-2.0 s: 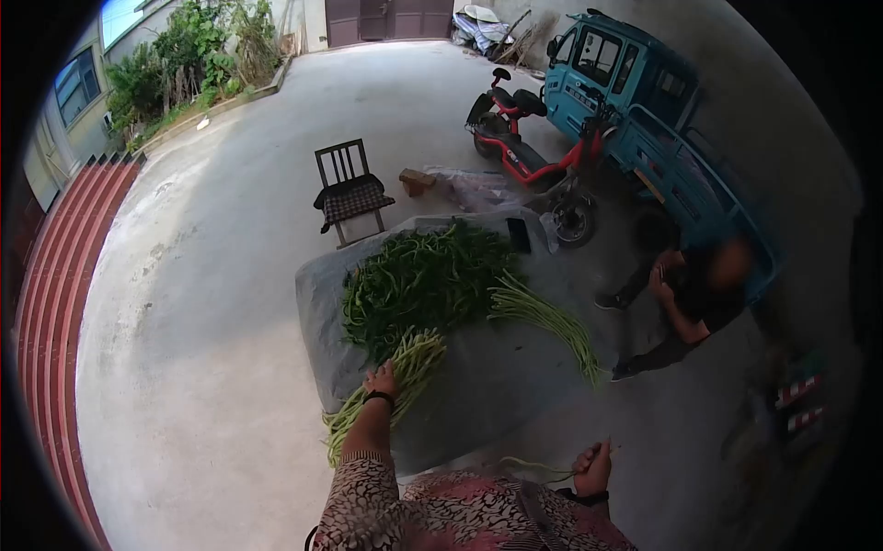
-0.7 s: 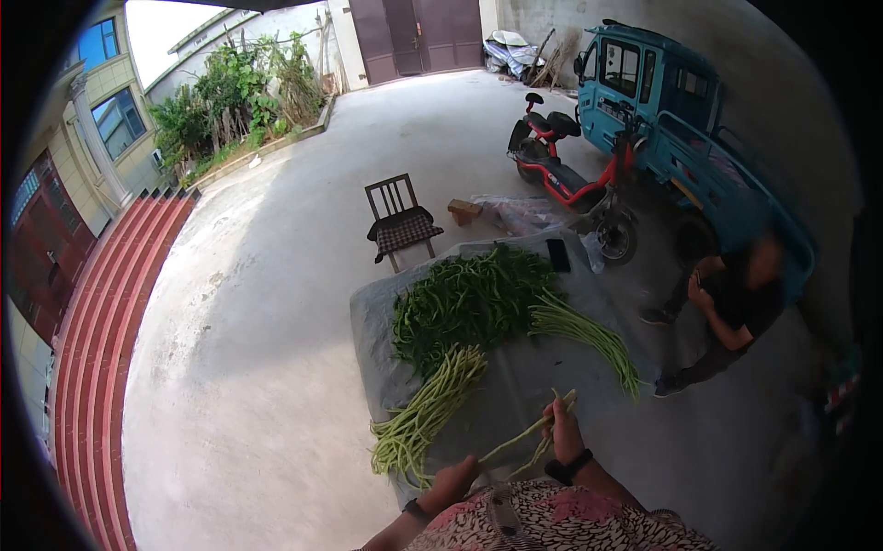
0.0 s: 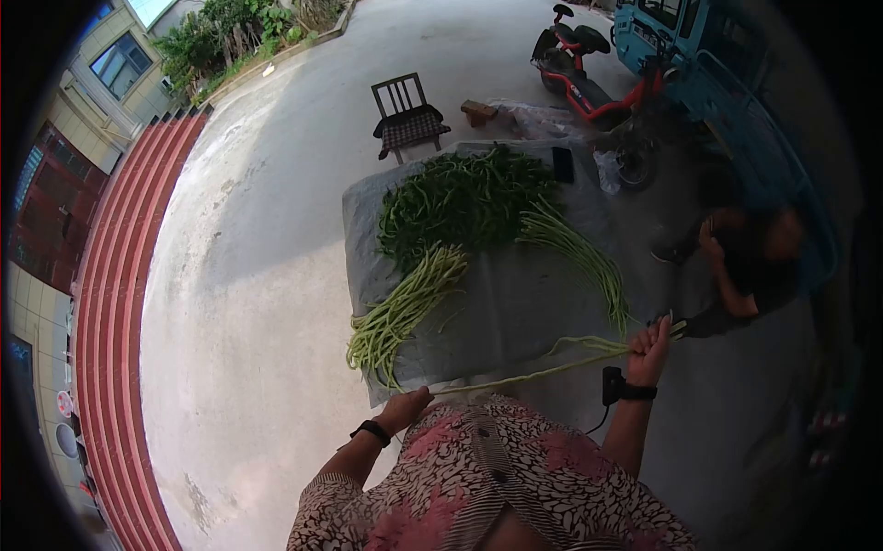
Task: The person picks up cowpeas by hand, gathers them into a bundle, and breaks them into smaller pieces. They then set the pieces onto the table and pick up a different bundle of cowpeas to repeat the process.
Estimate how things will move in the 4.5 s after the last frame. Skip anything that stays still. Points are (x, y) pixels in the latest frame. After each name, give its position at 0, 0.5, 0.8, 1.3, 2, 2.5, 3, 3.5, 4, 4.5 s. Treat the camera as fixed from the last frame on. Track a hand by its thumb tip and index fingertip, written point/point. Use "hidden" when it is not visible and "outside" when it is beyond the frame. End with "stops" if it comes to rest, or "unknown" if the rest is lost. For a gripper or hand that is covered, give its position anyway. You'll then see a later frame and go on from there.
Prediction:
bundle of green cowpeas: (614, 350) (621, 357) (555, 365) (516, 359) (484, 329) (542, 334) (564, 338) (543, 378) (541, 384) (532, 383)
left hand: (433, 406)/(423, 397) (406, 345)/(409, 336) (414, 312)/(422, 297) (400, 291)/(399, 282) (457, 349)/(453, 340) (453, 362)/(452, 354) (441, 348)/(445, 341) (448, 330)/(455, 318) (439, 331)/(436, 327) (450, 324)/(449, 320)
right hand: (671, 319)/(660, 331) (660, 327)/(650, 320) (591, 323)/(585, 325) (531, 325)/(529, 324) (498, 302)/(485, 309) (575, 309)/(558, 317) (593, 318)/(571, 333) (549, 359)/(529, 371) stops

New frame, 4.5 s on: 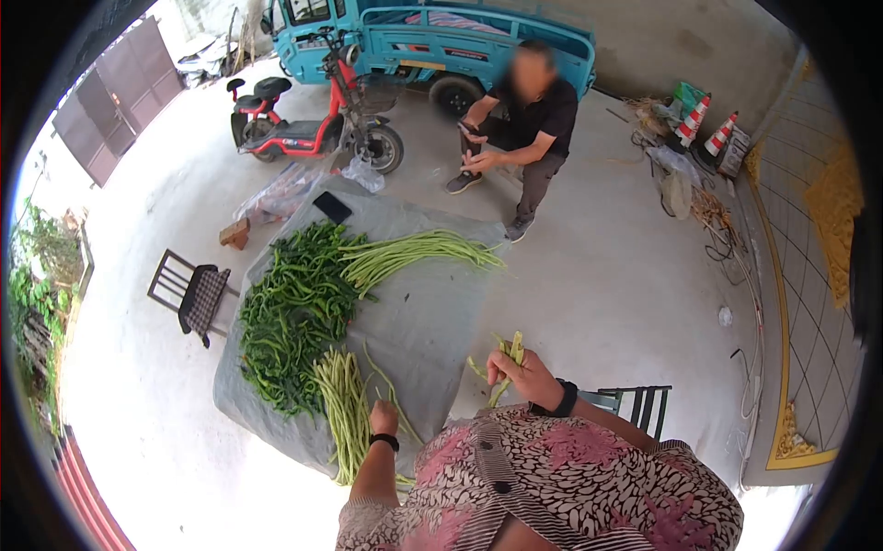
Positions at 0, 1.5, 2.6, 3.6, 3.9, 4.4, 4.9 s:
bundle of green cowpeas: (504, 376) (471, 370) (452, 381) (463, 303) (458, 326) (423, 374) (421, 378)
left hand: (393, 406)/(388, 404) (408, 414)/(403, 408) (390, 395)/(393, 380) (381, 418)/(384, 411) (384, 405)/(381, 393) (418, 389)/(413, 384) (400, 417)/(395, 411)
right hand: (496, 353)/(494, 374) (474, 348)/(470, 357) (433, 339)/(425, 355) (494, 238)/(487, 254) (461, 275)/(453, 284) (405, 362)/(403, 370) (410, 343)/(411, 361)

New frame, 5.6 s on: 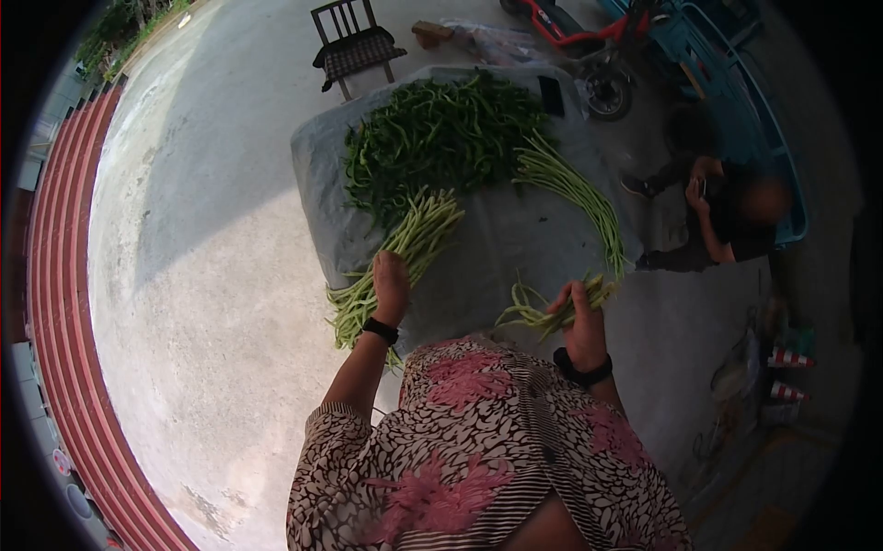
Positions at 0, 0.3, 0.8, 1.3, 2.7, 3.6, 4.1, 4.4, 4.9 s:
bundle of green cowpeas: (559, 314) (546, 315) (555, 308) (582, 310) (533, 315) (601, 301) (589, 312) (564, 319) (551, 312)
left hand: (400, 261)/(396, 261) (450, 264)/(452, 265) (514, 344)/(520, 323) (504, 337)/(502, 327) (470, 307)/(470, 292) (419, 298)/(418, 289) (401, 264)/(394, 253) (415, 272)/(409, 265) (500, 344)/(505, 329)
right hand: (581, 283)/(566, 292) (557, 289)/(552, 283) (562, 300)/(555, 276) (611, 290)/(597, 294) (541, 287)/(539, 269) (632, 271)/(620, 277) (612, 281)/(600, 290) (578, 293)/(573, 291) (563, 295)/(552, 270)

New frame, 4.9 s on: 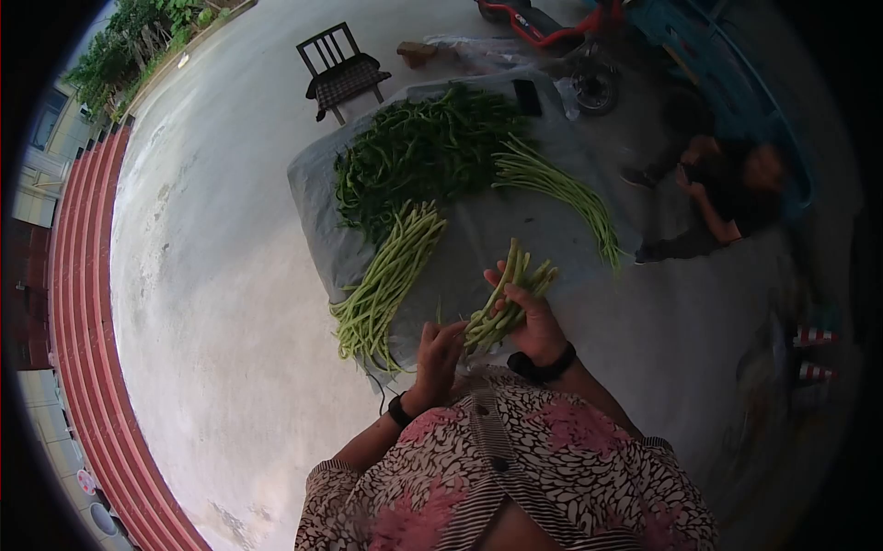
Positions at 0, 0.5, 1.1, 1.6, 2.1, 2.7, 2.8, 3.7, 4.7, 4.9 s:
bundle of green cowpeas: (505, 306) (478, 321) (536, 290) (524, 294) (497, 291) (492, 295) (496, 299) (488, 306) (465, 310) (467, 308)
left hand: (459, 340)/(463, 325) (438, 367)/(445, 343) (403, 310)/(405, 300) (398, 260)/(394, 241) (442, 294)/(449, 269) (458, 328)/(469, 308) (437, 320)/(443, 301) (384, 275)/(377, 266) (442, 367)/(443, 315) (443, 364)/(447, 315)
right hand: (510, 288)/(503, 265) (481, 299)/(479, 300) (578, 253)/(566, 255) (551, 258)/(546, 264) (506, 258)/(502, 252) (498, 268)/(493, 261) (502, 271)/(497, 263) (497, 274)/(495, 269) (472, 289)/(464, 281) (476, 287)/(471, 278)

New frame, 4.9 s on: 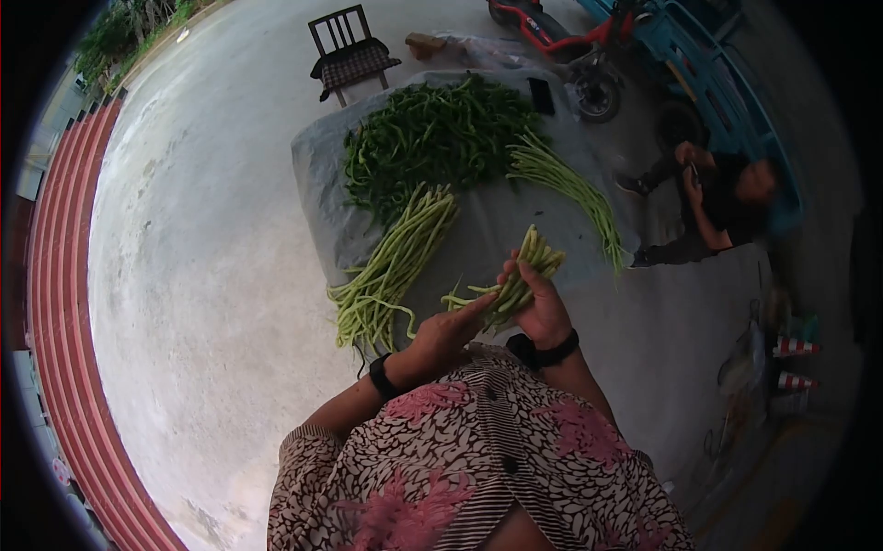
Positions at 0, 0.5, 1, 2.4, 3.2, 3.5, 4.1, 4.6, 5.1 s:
bundle of green cowpeas: (515, 287) (570, 275) (565, 277) (548, 269) (585, 265) (568, 277) (534, 272) (522, 270) (582, 256)
left hand: (483, 347)/(492, 292) (414, 330)/(416, 322) (401, 243)/(399, 241) (508, 307)/(506, 294) (404, 274)/(404, 263) (417, 242)/(416, 233) (470, 253)/(467, 241) (501, 290)/(499, 273) (430, 315)/(427, 313)
right hand: (528, 264)/(519, 255) (621, 239)/(613, 229) (595, 244)/(587, 239) (562, 243)/(556, 239) (617, 235)/(609, 229) (604, 242)/(596, 237) (543, 243)/(545, 237) (528, 248)/(524, 241) (622, 222)/(617, 215)

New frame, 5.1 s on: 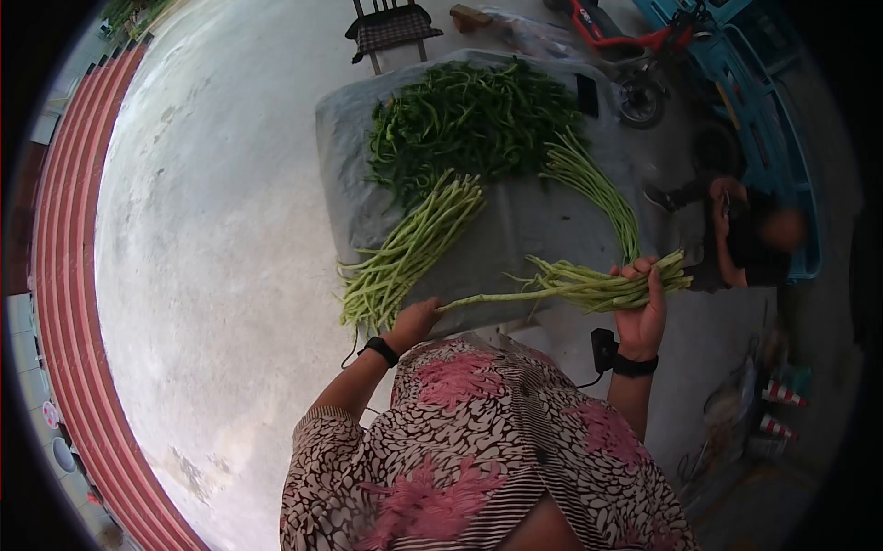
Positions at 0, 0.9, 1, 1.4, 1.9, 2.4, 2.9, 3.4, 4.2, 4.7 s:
bundle of green cowpeas: (607, 289) (572, 303) (560, 302) (539, 307) (560, 321) (631, 299) (646, 288) (702, 299) (538, 215) (552, 237)
left hand: (440, 313)/(437, 309) (441, 252)/(436, 247) (453, 261)/(454, 253) (492, 319)/(497, 305) (519, 356)/(523, 336) (505, 358)/(493, 357) (478, 334)/(470, 342) (450, 334)/(446, 333) (422, 339)/(418, 333) (428, 232)/(421, 224)
right hand: (658, 271)/(654, 262) (605, 270)/(601, 264) (588, 269)/(584, 263) (565, 282)/(548, 270) (584, 305)/(576, 301) (686, 295)/(680, 285) (701, 272)/(694, 261) (737, 275)/(734, 270) (510, 203)/(528, 188) (531, 314)/(538, 299)

